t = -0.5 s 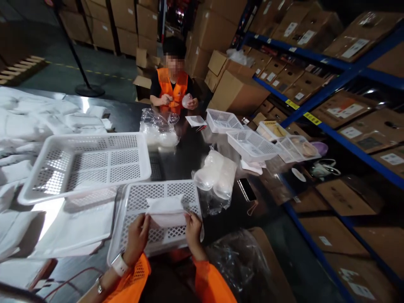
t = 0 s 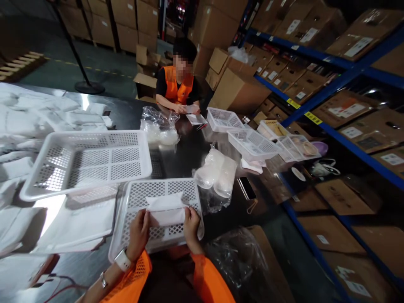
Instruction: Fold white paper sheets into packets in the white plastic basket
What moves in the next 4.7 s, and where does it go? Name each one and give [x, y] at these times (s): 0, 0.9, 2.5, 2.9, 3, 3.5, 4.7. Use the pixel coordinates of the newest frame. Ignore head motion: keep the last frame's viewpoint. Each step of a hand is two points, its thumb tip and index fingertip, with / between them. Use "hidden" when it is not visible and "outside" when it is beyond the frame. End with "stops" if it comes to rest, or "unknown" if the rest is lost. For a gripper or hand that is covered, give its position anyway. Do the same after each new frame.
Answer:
white paper sheet: [79, 221] [79, 221] hidden [99, 214] [103, 209] [154, 206] [168, 208]
left hand: [148, 212]/[150, 215] [144, 211]/[143, 211] unknown
right hand: [186, 207]/[181, 212] [180, 206]/[187, 194] [222, 189]/[220, 185] [219, 190]/[214, 188] [217, 187]/[213, 187] unknown

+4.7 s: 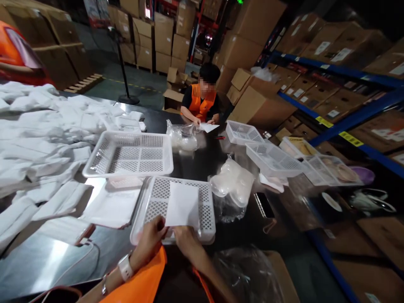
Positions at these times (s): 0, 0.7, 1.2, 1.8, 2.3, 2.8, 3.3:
white paper sheet: [183, 206] [180, 206] [182, 218] [181, 217] [183, 217] [185, 205] [184, 206]
left hand: [168, 225]/[165, 226] [166, 221]/[163, 225] [159, 234]/[165, 229] [166, 224]/[182, 225] [165, 228]/[182, 223] [169, 206]/[169, 214] [169, 202]/[167, 208]

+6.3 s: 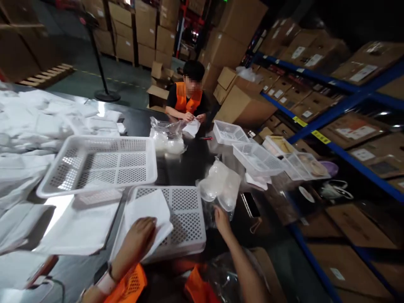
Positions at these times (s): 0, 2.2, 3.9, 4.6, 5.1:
white paper sheet: [148, 219] [155, 217] [175, 208] [177, 208] [173, 215]
left hand: [151, 230]/[156, 224] [141, 255]/[165, 231] [156, 228]/[154, 228] [162, 227]/[154, 236] [159, 232]/[150, 239]

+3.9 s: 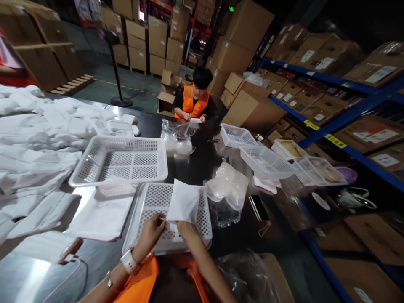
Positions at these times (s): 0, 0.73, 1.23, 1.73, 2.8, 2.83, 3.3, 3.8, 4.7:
white paper sheet: [184, 205] [186, 205] [182, 211] [183, 214] [183, 212] [183, 212] [183, 219] [189, 204] [180, 221]
left hand: [167, 220]/[166, 221] [173, 220]/[165, 229] [170, 224]/[161, 231] [153, 225]/[163, 216] [170, 218]/[189, 211] [168, 220]/[188, 214] [168, 235]/[183, 228] [171, 201]/[176, 206] [166, 229]/[168, 233]
right hand: [171, 219]/[172, 218] [174, 228]/[168, 229] [227, 233]/[223, 232] unknown

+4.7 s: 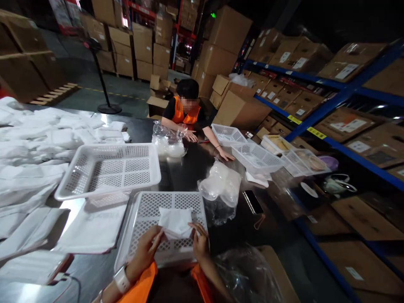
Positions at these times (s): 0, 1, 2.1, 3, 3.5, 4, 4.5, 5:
white paper sheet: [92, 226] [92, 226] [92, 226] [97, 222] [100, 219] [173, 220] [165, 215] [165, 216]
clear round plastic lid: hidden hidden hidden hidden hidden [204, 208] [191, 205] [194, 197]
left hand: [162, 233]/[165, 237] [156, 222]/[156, 231] unknown
right hand: [193, 229]/[186, 225] [191, 223]/[189, 230] [185, 219]/[186, 208] [217, 190]/[218, 188] [217, 196]/[216, 203] [209, 215]/[206, 227] [203, 205]/[200, 210] unknown

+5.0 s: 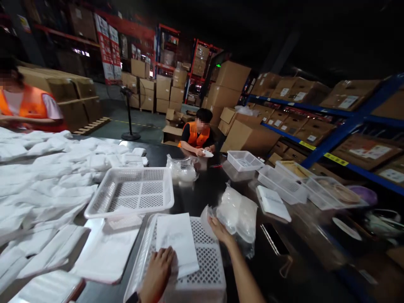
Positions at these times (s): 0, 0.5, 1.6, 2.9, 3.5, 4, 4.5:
white paper sheet: [177, 244] [176, 246] [178, 253] [182, 251] [192, 248] stops
clear round plastic lid: [206, 225] [209, 218] [207, 230] [181, 286] hidden hidden hidden
left hand: [162, 264]/[174, 252] [160, 268]/[173, 256] [159, 271]/[172, 267] [160, 276]/[179, 256] [163, 282]/[181, 256] [176, 268]/[169, 278] [178, 268]/[168, 277]

